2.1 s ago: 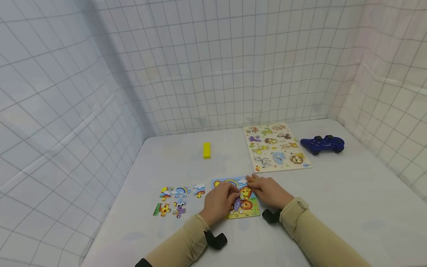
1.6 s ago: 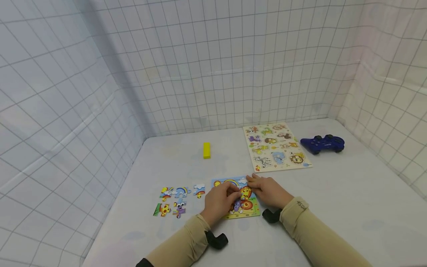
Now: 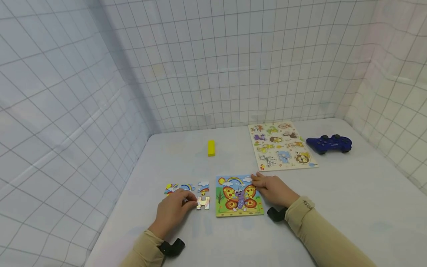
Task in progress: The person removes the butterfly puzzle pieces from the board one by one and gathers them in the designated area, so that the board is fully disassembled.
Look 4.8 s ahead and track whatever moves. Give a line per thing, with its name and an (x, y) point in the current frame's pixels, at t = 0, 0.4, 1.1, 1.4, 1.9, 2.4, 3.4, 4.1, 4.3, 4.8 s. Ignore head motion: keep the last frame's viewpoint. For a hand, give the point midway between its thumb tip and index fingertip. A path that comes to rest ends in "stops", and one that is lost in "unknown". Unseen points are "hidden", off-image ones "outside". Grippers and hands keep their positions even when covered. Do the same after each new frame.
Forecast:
green corner puzzle piece with red arc: (225, 208) (225, 208) (225, 208) (225, 208) (225, 209) (225, 209) (225, 209) (225, 208) (217, 212) (160, 224)
left hand: (190, 203) (190, 203) (220, 211) (219, 212) (217, 208) (218, 208) (218, 206) (217, 206) (205, 212) (151, 225)
right hand: (246, 184) (245, 184) (242, 184) (229, 191) (228, 209) stops

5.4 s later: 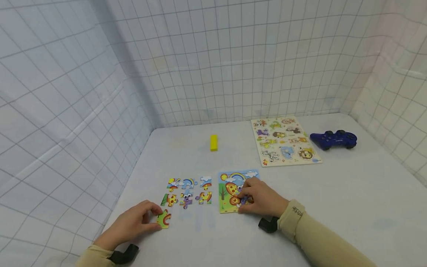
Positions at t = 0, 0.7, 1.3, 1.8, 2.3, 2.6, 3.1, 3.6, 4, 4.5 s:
left hand: (155, 219) (156, 216) (226, 200) (227, 201) (227, 202) (226, 197) (226, 196) (226, 195) (228, 193) (217, 195)
right hand: (231, 205) (231, 206) (231, 206) (243, 191) (243, 203) (243, 200) stops

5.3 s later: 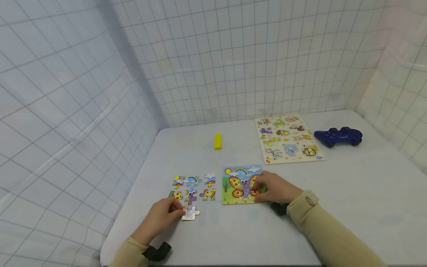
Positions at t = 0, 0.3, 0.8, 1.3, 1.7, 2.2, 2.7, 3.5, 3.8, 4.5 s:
left hand: (176, 212) (176, 212) (220, 198) (243, 189) (244, 189) (244, 189) (244, 189) (244, 189) stops
right hand: (246, 197) (246, 197) (249, 198) (252, 197) (249, 176) stops

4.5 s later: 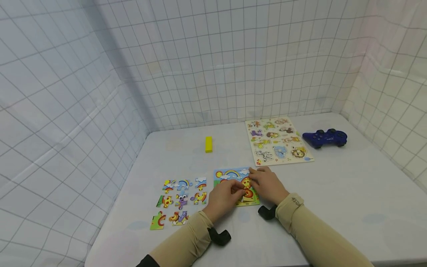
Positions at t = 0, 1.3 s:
orange wing corner puzzle piece: (249, 195) (196, 209)
left hand: (238, 190) (187, 206)

